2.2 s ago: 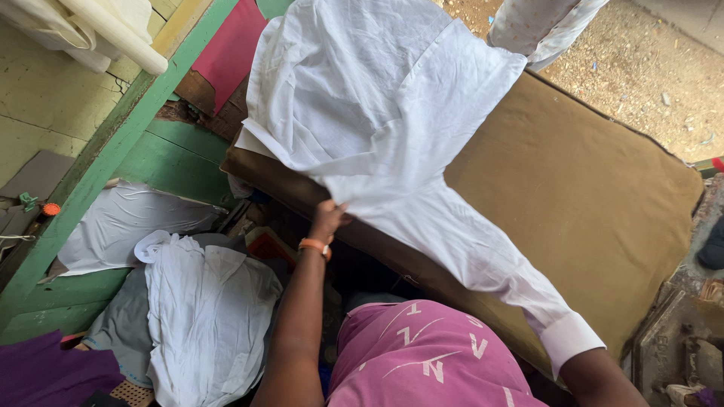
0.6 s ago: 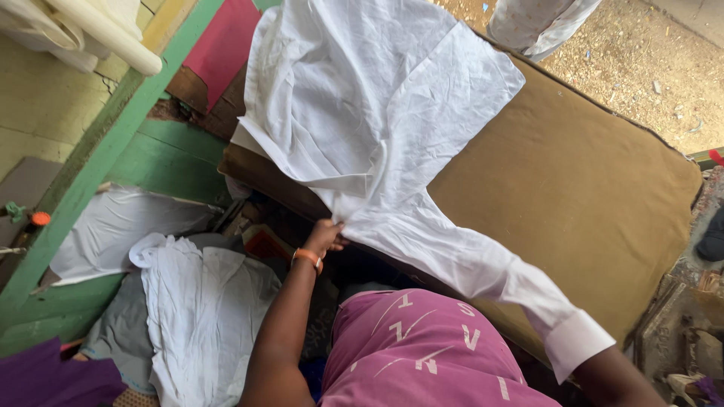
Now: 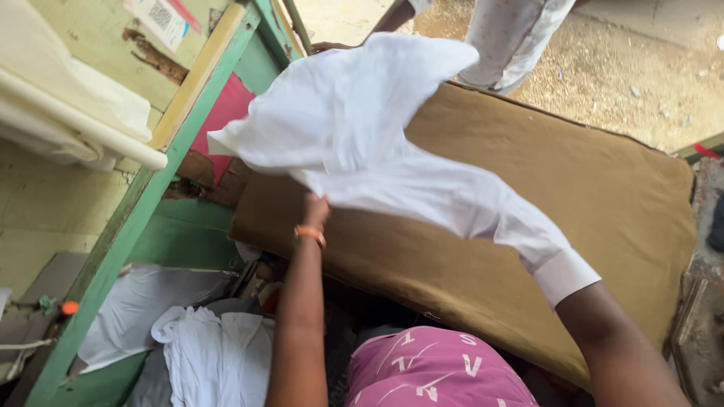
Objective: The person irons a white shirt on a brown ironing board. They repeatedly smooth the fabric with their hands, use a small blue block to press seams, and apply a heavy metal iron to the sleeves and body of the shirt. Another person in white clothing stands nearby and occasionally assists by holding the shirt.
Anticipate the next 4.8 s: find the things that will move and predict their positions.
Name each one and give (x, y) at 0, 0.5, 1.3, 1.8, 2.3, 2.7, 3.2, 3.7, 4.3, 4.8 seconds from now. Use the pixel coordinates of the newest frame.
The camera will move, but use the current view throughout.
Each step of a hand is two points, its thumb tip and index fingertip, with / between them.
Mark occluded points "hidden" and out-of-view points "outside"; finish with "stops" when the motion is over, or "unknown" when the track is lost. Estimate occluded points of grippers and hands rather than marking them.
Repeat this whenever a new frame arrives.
white long-sleeved shirt: (362, 130) (351, 148) (344, 139) (349, 130) (358, 131) (360, 129) (357, 137) stops
small dark blue pad: (717, 224) (717, 224) (717, 224) (717, 224) (717, 224) (717, 224) (717, 224) (717, 224) outside outside
left hand: (330, 187)/(333, 190) (399, 203)/(408, 194) (443, 208)/(438, 184) (511, 269)/(520, 244) (518, 276)/(532, 254) (515, 280)/(529, 252) (510, 278)/(526, 252) (450, 224)/(447, 196) (458, 227)/(450, 198) (455, 229)/(446, 200)
right hand: (505, 212)/(500, 190) (499, 251)/(487, 232) (530, 250)/(511, 233) (554, 291)/(545, 269) (609, 324)/(607, 304) (598, 322)/(592, 308) (496, 262)/(525, 243) (553, 282)/(581, 262) outside outside

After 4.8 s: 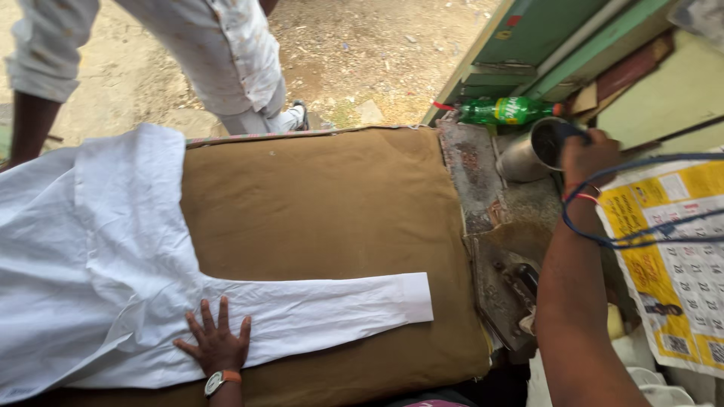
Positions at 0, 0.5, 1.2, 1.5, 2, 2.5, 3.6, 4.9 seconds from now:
small dark blue pad: (569, 133) (423, 145) (201, 323) (191, 350) (270, 299) (248, 253) (358, 303) (457, 156)
heavy metal iron: (515, 296) (515, 296) (515, 296) (515, 296) (515, 296) (515, 296) (515, 296) (524, 284)
left hand: (249, 319)/(223, 297) (248, 316)/(223, 293) (151, 373)/(138, 357) (146, 387)/(128, 370) (227, 385)/(208, 352) (236, 366)/(229, 352) (328, 319)/(318, 294) (337, 300)/(319, 275)
right hand: (573, 136)/(585, 133) (421, 152)/(427, 137) (207, 346)/(187, 327) (194, 364)/(162, 370) (275, 323)/(242, 310) (250, 272)/(228, 260) (364, 333)/(354, 312) (510, 276)/(534, 272)

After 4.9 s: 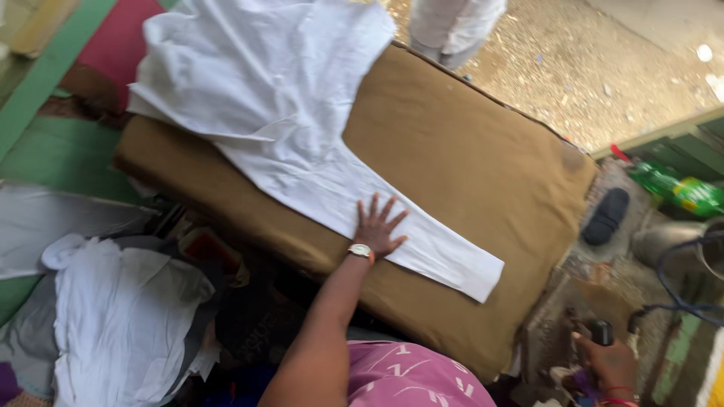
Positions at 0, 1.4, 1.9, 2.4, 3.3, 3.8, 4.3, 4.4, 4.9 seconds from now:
white long-sleeved shirt: (283, 102) (262, 93) (244, 94) (233, 106) (233, 106) (236, 74) (207, 78) (199, 74) (207, 92)
heavy metal iron: (583, 345) (199, 175) (179, 183) (209, 210) (259, 242) (246, 151) (234, 101) (229, 91) (291, 143)
left hand: (407, 238)/(407, 209) (251, 167)/(246, 186) (221, 163)/(225, 177) (244, 319)/(235, 313) (209, 271)/(204, 261) (317, 137)/(325, 136) (257, 75)/(257, 66) (257, 80)/(258, 76) (327, 183)/(326, 170)
right hand: (574, 329)/(599, 343) (274, 192)/(290, 170) (261, 198)/(272, 176) (258, 176)/(266, 161) (319, 223)/(312, 192) (305, 198)/(317, 181) (293, 167)/(311, 174) (289, 165)/(308, 165) (446, 243)/(454, 241)

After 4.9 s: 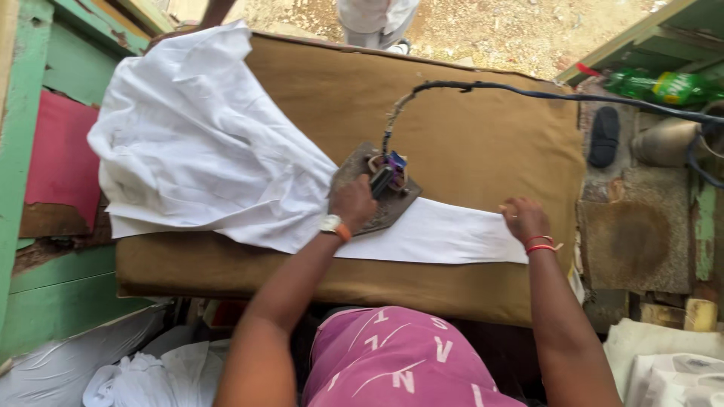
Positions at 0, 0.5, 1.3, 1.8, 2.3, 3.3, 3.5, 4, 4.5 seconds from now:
white long-sleeved shirt: (215, 158) (239, 167) (226, 157) (226, 157) (226, 157) (253, 139) (249, 132) (249, 140) (245, 135)
heavy metal iron: (376, 189) (433, 231) (502, 220) (527, 236) (524, 241) (450, 239) (443, 234) (388, 236) (380, 219)
left hand: (372, 197)/(364, 185) (412, 241)/(410, 228) (492, 229)/(483, 216) (511, 249)/(508, 232) (360, 281)/(360, 278) (363, 200)/(360, 203) (345, 252)/(347, 255) (316, 190)/(307, 180) (315, 169)/(312, 169)
right hand: (501, 205)/(506, 199) (512, 225)/(512, 231) (522, 258)/(513, 267) (552, 283)/(557, 279) (507, 250)/(519, 225) (446, 214)/(454, 216) (438, 206)/(446, 213) (373, 230)/(388, 217) (373, 217)/(393, 207)

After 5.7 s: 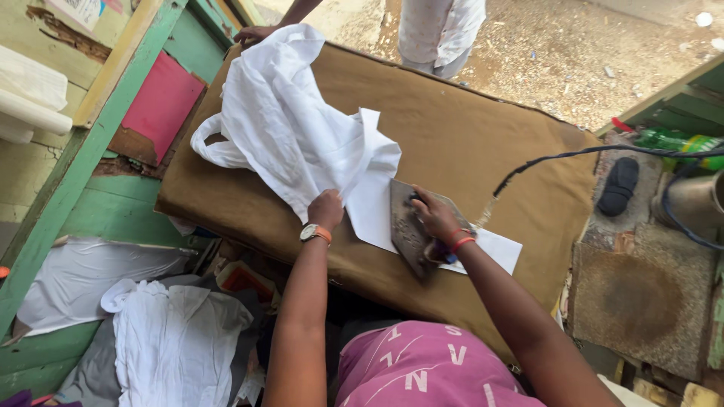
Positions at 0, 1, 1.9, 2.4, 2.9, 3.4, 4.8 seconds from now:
white long-sleeved shirt: (305, 136) (336, 54) (137, 191) (241, 160) (222, 160) (240, 167) (262, 177)
heavy metal iron: (424, 228) (618, 321) (591, 304) (577, 294) stops
left hand: (340, 196)/(337, 198) outside (96, 126)/(96, 126) (355, 183)/(365, 190) (343, 165)/(338, 160) (393, 240)/(396, 218) (282, 108)/(269, 98)
right hand: (415, 202)/(415, 187) (637, 293)/(659, 292) (365, 208)/(368, 205) (454, 248)/(452, 256) (419, 184)/(404, 181) (349, 190)/(338, 187) (371, 179)/(368, 164)

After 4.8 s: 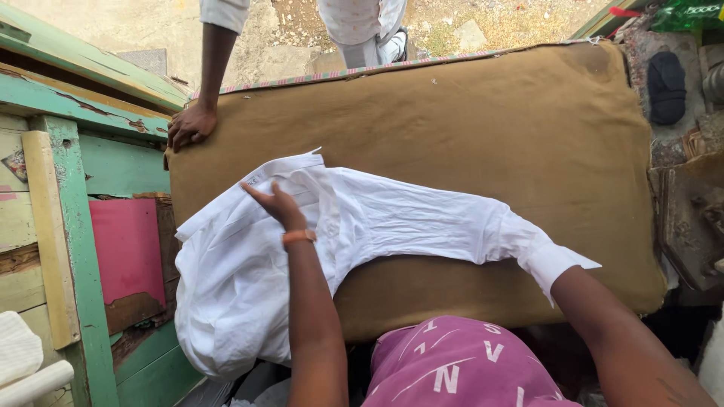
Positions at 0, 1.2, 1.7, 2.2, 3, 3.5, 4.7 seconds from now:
small dark blue pad: (666, 87) (666, 87) (666, 87) (533, 110) (408, 200) (339, 225) (443, 189)
left hand: (275, 182)/(252, 178) (467, 200)/(453, 177) (516, 216)/(503, 190) (512, 210)/(501, 184) (511, 199)/(492, 181) (502, 196)/(489, 173) (411, 196)/(402, 171)
right hand: (444, 226)/(426, 209) (557, 231)/(531, 224) (590, 185)/(586, 171) (546, 105)/(537, 99) (418, 188)/(412, 191) (347, 215)/(335, 224) (436, 212)/(429, 190)

